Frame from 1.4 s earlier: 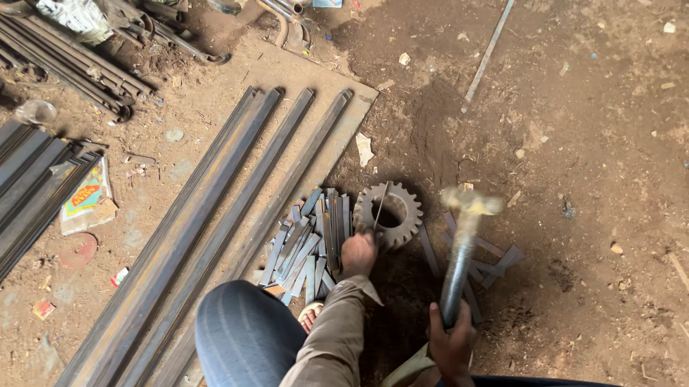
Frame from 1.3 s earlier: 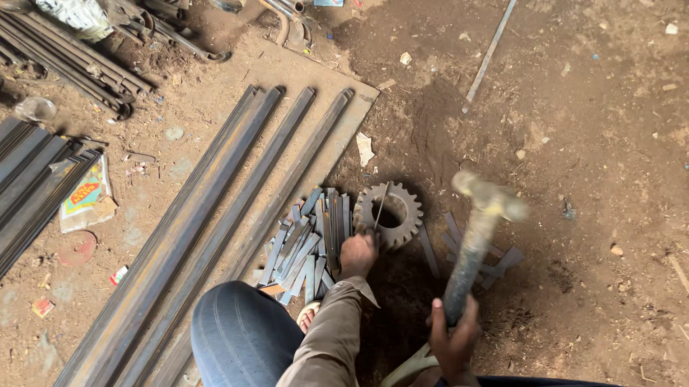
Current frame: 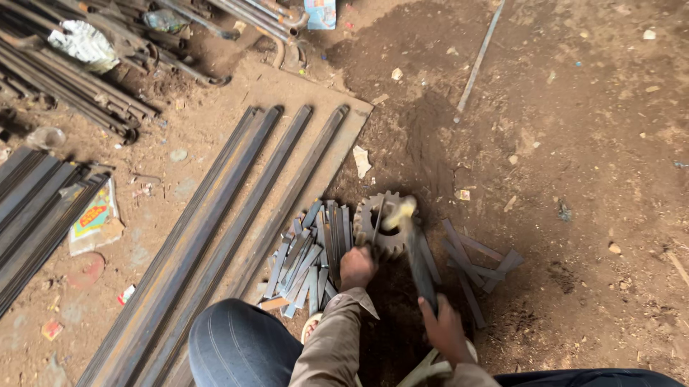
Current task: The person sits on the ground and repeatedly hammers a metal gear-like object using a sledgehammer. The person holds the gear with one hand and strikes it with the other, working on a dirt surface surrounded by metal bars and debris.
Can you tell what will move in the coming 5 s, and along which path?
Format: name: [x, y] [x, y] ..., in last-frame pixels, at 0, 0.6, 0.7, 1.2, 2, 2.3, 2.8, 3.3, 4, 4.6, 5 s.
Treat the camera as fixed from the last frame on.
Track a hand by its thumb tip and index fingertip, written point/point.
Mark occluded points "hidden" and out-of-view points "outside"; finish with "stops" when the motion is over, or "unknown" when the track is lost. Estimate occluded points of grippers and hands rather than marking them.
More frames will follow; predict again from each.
ball-peen hammer: [417, 261] [430, 276] [427, 273] [422, 272] [431, 273] [427, 273] [426, 273] [463, 254] [464, 204] [434, 252] [428, 271]
short flat metal strip: [378, 223] [386, 225] [386, 220] [393, 224] [382, 216] [383, 225] [381, 222] [375, 220] [380, 228] [373, 232] [385, 219]
left hand: [371, 246]/[364, 254] [388, 244]/[387, 247] [390, 237]/[393, 241] [379, 217]/[386, 214] [380, 223]/[385, 225] [381, 216]/[387, 218] [374, 238]/[374, 250] [367, 240]/[373, 246] [371, 248]/[380, 263] [366, 247]/[364, 252] [382, 229]/[391, 240]
right hand: [421, 298]/[425, 304] [437, 319]/[449, 312] [430, 328]/[447, 314] [412, 312]/[420, 309] [424, 329]/[433, 331] [425, 335]/[439, 327] [423, 330]/[437, 336] [439, 318]/[439, 300] [445, 281]/[442, 272] [433, 295]/[432, 307] [423, 316]/[434, 325]

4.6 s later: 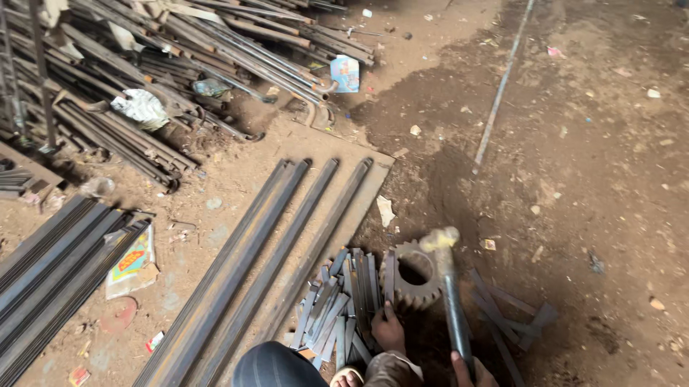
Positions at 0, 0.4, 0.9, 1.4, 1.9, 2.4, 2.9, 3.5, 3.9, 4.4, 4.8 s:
ball-peen hammer: [452, 299] [447, 320] [447, 316] [483, 294] [455, 307] [448, 310] [462, 328] [468, 305] [447, 312] [457, 313] [456, 330]
short flat metal strip: [390, 278] [402, 265] [406, 259] [416, 262] [417, 267] [406, 258] [412, 265] [412, 265] [399, 263] [404, 258] [390, 262]
left hand: [384, 294]/[382, 300] [399, 276]/[408, 287] [412, 265]/[403, 269] [410, 291]/[404, 293] [412, 292]/[405, 292] [401, 259]/[410, 277] [417, 276]/[406, 282] [408, 295]/[400, 301] [397, 282]/[396, 293] [405, 254]/[413, 263] [393, 285]/[375, 284]
right hand: [455, 345]/[454, 360] [445, 369]/[458, 380] [449, 378]/outside [469, 365]/[476, 363] [453, 361]/[462, 367] [450, 372]/[463, 385] [456, 382]/[465, 386] [458, 358]/[467, 358] [449, 372]/[460, 378] [455, 369]/[462, 367] [455, 378]/[465, 383]

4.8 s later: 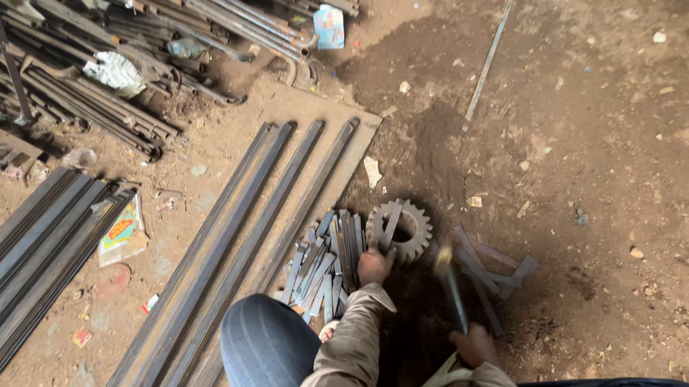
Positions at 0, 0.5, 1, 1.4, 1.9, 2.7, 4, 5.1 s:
ball-peen hammer: [453, 290] [468, 283] [451, 275] [452, 289] [457, 274] [429, 245] [450, 269] [444, 270]
short flat metal strip: [391, 226] [395, 220] [396, 219] [398, 219] [403, 230] [401, 231] [396, 226] [406, 230]
left hand: [392, 248]/[375, 247] [385, 237]/[375, 243] [390, 226]/[399, 237] [406, 240]/[393, 242] [399, 252]/[393, 256] [400, 245]/[396, 246] [393, 238]/[397, 254] [402, 253]/[400, 255]
right hand: [451, 334]/[460, 339] [454, 330]/[460, 337] [442, 329]/[454, 326] [445, 333]/[456, 343] [452, 322]/[466, 309] [441, 287]/[448, 292] [460, 314]/[452, 332] [448, 326]/[462, 317]

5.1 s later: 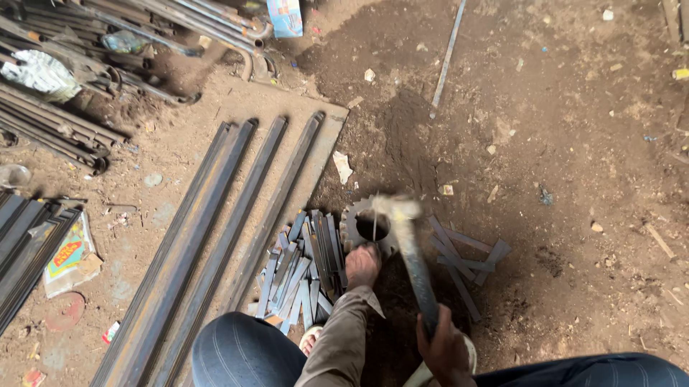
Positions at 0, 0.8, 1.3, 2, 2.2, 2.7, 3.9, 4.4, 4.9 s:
ball-peen hammer: [415, 263] [403, 243] [427, 266] [417, 265] [417, 263] [419, 264] [421, 261] [412, 256] [379, 257]
short flat metal strip: [375, 227] [370, 232] [364, 230] [366, 237] [367, 236] [363, 223] [364, 231] [344, 230] [347, 242]
left hand: [372, 250]/[371, 252] [373, 257]/[369, 263] [364, 250]/[356, 252] [356, 218]/[372, 232] [357, 213]/[375, 227] [365, 237]/[357, 244] [362, 225]/[372, 237] [345, 237]/[356, 248] [351, 250]/[355, 265]
right hand: [422, 318]/[435, 307] [415, 294]/[429, 279] [429, 316]/[441, 318] [422, 321]/[438, 314] [420, 320]/[436, 314] [422, 314]/[429, 318] [422, 309]/[435, 314] [413, 299]/[420, 311] [386, 298]/[397, 305]

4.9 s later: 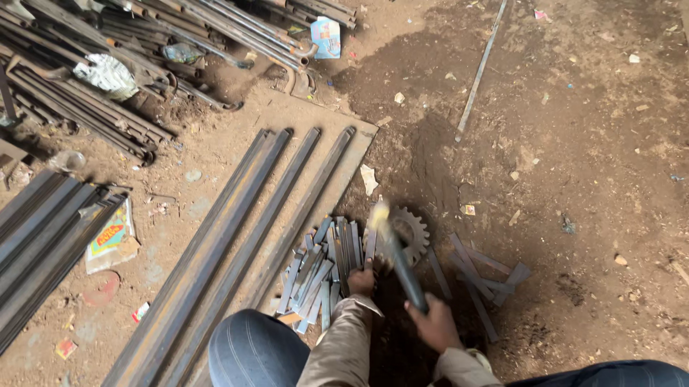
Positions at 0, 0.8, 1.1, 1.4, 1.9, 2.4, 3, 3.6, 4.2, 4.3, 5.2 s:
ball-peen hammer: [399, 261] [404, 257] [428, 273] [430, 279] [422, 282] [422, 284] [423, 275] [423, 281] [453, 271] [462, 276] [471, 254]
short flat metal strip: [371, 242] [369, 235] [388, 198] [496, 251] stops
short flat metal strip: hidden hidden hidden hidden hidden [332, 257] [378, 225] [383, 231] [396, 229] [398, 229] [398, 235]
left hand: [369, 254]/[372, 270] [361, 250]/[366, 265] [373, 221]/[380, 223] [393, 246]/[380, 259] [351, 275]/[353, 279] [353, 270]/[352, 273] [372, 245]/[379, 255] [381, 228]/[390, 239] [391, 254]/[384, 263] [393, 258]/[388, 263] [393, 261]/[379, 262]
right hand: [403, 301]/[413, 309] [412, 295]/[417, 306] [431, 316]/[436, 327] [433, 327]/[441, 333] [415, 330]/[426, 325] [409, 318]/[420, 318] [417, 319]/[426, 327] [422, 325]/[429, 330] [440, 327]/[453, 317] [439, 326]/[456, 316] [452, 320]/[469, 304]

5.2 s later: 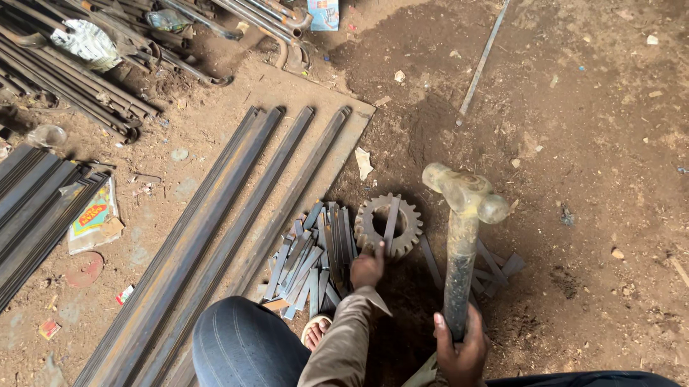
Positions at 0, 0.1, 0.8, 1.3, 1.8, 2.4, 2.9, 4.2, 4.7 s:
ball-peen hammer: [462, 249] [467, 250] [467, 232] [410, 213] [388, 239] [431, 271] [434, 269] [436, 272] [441, 275]
short flat metal strip: [391, 225] [388, 224] [367, 221] [360, 224] [366, 234] [373, 193] [366, 225] [376, 219] [376, 219]
left hand: [384, 251]/[370, 251] [384, 242]/[369, 234] [363, 242]/[359, 256] [358, 242]/[354, 257] [363, 250]/[363, 263] [369, 216]/[370, 212] [379, 235]/[377, 232] [379, 225]/[388, 236] [374, 238]/[373, 252]
right hand: [438, 318]/[457, 302] [442, 316]/[460, 301] [434, 308]/[467, 286] [417, 272]/[433, 242] [398, 279]/[406, 250] [432, 317]/[447, 295] [432, 318]/[450, 297] [433, 320]/[454, 297] [429, 325]/[451, 304]

